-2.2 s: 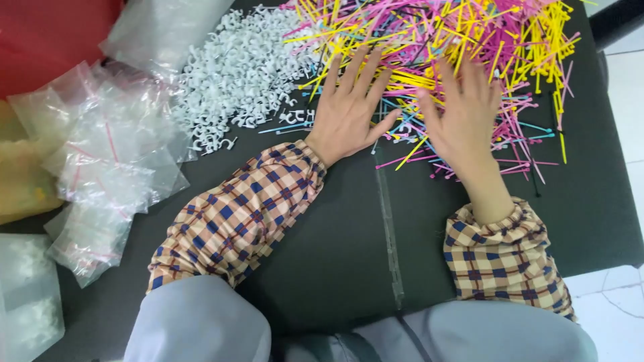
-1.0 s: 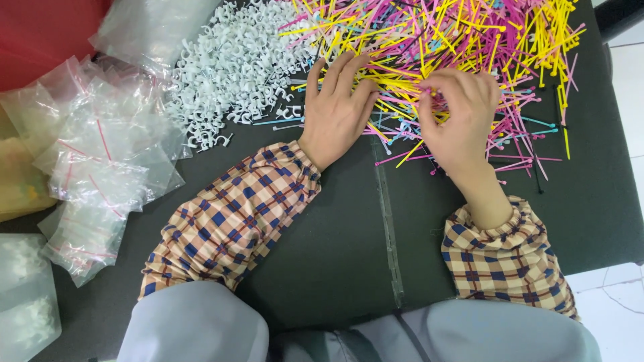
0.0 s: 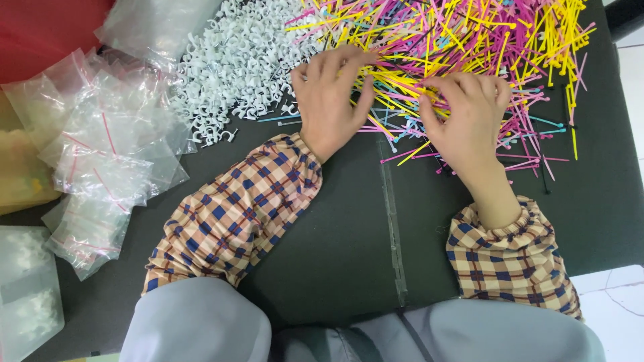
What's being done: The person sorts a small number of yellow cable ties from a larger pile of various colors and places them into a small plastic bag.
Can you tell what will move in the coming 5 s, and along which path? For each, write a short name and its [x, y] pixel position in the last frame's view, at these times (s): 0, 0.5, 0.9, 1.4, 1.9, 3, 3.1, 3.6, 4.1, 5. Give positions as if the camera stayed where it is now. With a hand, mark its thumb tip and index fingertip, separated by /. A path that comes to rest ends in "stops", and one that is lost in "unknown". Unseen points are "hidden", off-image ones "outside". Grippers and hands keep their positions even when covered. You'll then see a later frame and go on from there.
bunch of yellow cable ties: hidden hidden hidden hidden hidden hidden hidden [335, 164] [334, 168] [326, 182]
left hand: [367, 72]/[374, 56] [380, 82]/[384, 81] [388, 98]/[396, 89] [384, 105]/[394, 95] [388, 90]/[393, 86] [382, 114]/[388, 106] [376, 127]/[383, 120] [342, 166]/[348, 163] [325, 172]/[327, 168] [345, 193]/[327, 174]
right hand: [422, 94]/[425, 82] [443, 82]/[440, 82] [412, 100]/[422, 89] [431, 84]/[429, 84] [439, 84]/[437, 84] [417, 97]/[413, 83] [415, 99]/[410, 86] [389, 122]/[387, 92] [360, 165]/[355, 160] [344, 184]/[343, 170]

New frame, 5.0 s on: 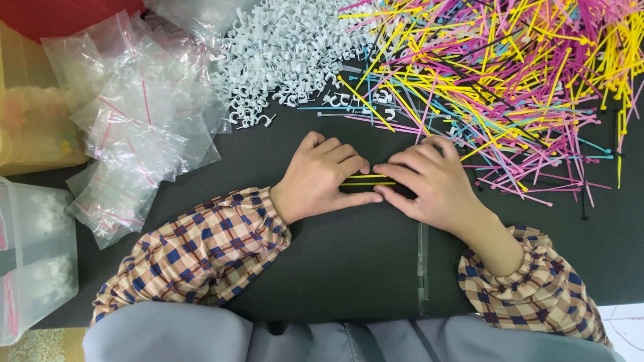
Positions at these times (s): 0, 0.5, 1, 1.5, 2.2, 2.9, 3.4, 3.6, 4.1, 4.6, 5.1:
bunch of yellow cable ties: [366, 180] [355, 182] [355, 182] [355, 182] [355, 182] [348, 182] [356, 188] stops
left hand: [381, 194]/[363, 171] [369, 97]/[370, 91] [374, 111]/[373, 102] [374, 125]/[375, 119] [363, 167]/[362, 163] [349, 197]/[341, 167] [364, 173]/[357, 157] [372, 95]/[367, 87] [372, 84]/[375, 76] [382, 79]/[388, 74] [398, 101]/[401, 101]
right hand: [378, 184]/[378, 169] [425, 126]/[436, 117] [441, 120]/[444, 120] [443, 125]/[446, 124] [429, 128]/[431, 127] [376, 194]/[375, 160] [396, 165]/[395, 145] [442, 120]/[442, 101] [442, 117]/[442, 100] [463, 106]/[455, 103] [494, 101]/[538, 84]

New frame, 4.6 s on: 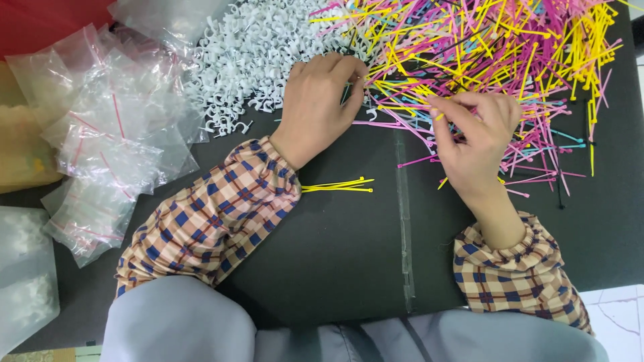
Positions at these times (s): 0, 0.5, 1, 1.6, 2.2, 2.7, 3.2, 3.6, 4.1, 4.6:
bunch of yellow cable ties: [335, 186] [335, 186] [335, 186] [335, 186] [322, 188] [333, 194] [333, 194] [333, 194] [333, 194] [326, 195]
left hand: [357, 79]/[363, 75] [373, 101]/[376, 101] [391, 136]/[395, 135] [333, 158]/[343, 151] [325, 202]/[316, 173] [340, 179]/[334, 163] [384, 96]/[369, 105] [367, 115]/[362, 116] [317, 175]/[314, 169] [309, 205]/[299, 179]
right hand: [437, 102]/[430, 100] [466, 96]/[505, 78] [464, 102]/[477, 101] [390, 155]/[396, 114] [366, 186]/[364, 156] [392, 171]/[384, 153] [424, 143]/[418, 145] [432, 126]/[423, 117] [380, 164]/[370, 160] [337, 208]/[329, 181]

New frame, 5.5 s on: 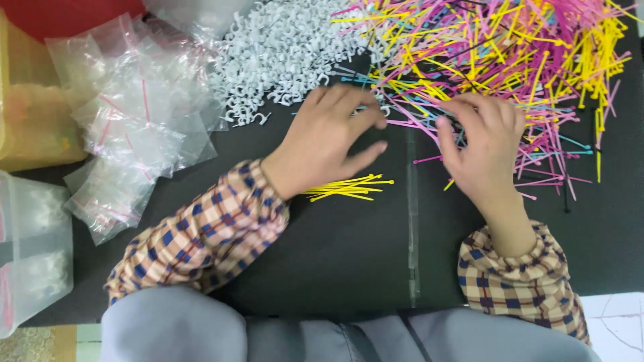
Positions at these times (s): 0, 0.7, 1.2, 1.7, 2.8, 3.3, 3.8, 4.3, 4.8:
left hand: [383, 147]/[378, 125] [424, 83]/[417, 95] [431, 67]/[428, 78] [412, 19]/[399, 35] [327, 169]/[334, 163] [343, 169]/[343, 164] [347, 194]/[338, 173] [396, 84]/[393, 93] [400, 77]/[391, 88]
right hand: [439, 121]/[441, 107] [452, 101]/[452, 100] [475, 92]/[469, 89] [475, 96]/[467, 88] [435, 125]/[432, 132] [375, 170]/[371, 167] [474, 111]/[457, 88] [432, 102]/[431, 102] [450, 97]/[449, 100]

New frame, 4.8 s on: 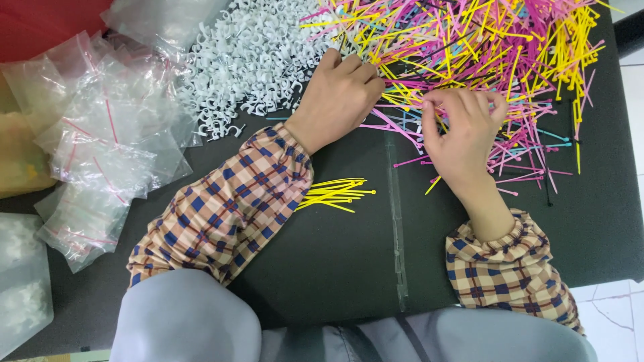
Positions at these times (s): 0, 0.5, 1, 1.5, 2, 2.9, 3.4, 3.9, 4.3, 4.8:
left hand: [376, 80]/[368, 92] [394, 84]/[392, 84] [382, 135]/[382, 127] [329, 186]/[326, 182] [316, 198]/[315, 181] [367, 87]/[362, 92] [363, 88]/[362, 93] [369, 91]/[373, 85] [378, 95]/[373, 101] [376, 83]/[370, 86]
right hand: [428, 98]/[427, 101] [433, 102]/[425, 99] [421, 130]/[412, 125] [355, 183]/[348, 179] [339, 212]/[333, 170] [412, 111]/[410, 109] [418, 108]/[421, 98] [415, 112]/[418, 109] [414, 112]/[414, 114] [416, 106]/[419, 95]

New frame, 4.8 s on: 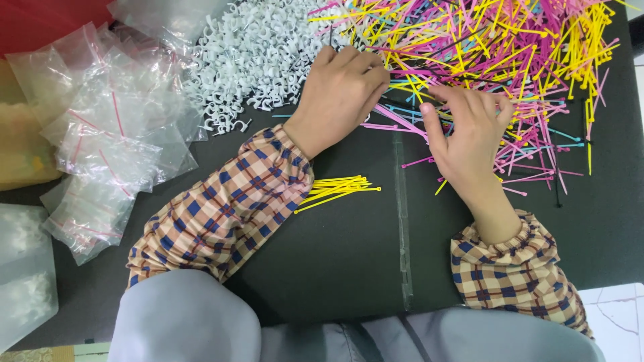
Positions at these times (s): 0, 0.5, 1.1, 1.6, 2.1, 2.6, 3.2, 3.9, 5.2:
bunch of yellow cable ties: [335, 188] [335, 188] [310, 197] [319, 198] stops
small clear plastic bag: hidden hidden hidden hidden [160, 1] outside [121, 6] [237, 153] [270, 141]
left hand: [386, 79]/[380, 82] [330, 176]/[325, 179] [303, 213]/[299, 181] [300, 212]/[293, 192] [170, 46]/[168, 45] [184, 40]/[180, 53] [154, 56]/[136, 44] [131, 86]/[134, 85] [292, 193]/[294, 183]
right hand: [427, 103]/[430, 91] [376, 169]/[374, 165] [322, 217]/[306, 186] [321, 208]/[310, 191] [195, 63]/[180, 37] [183, 31]/[193, 28] [181, 50]/[189, 39] [348, 180]/[335, 180] [367, 168]/[348, 174]

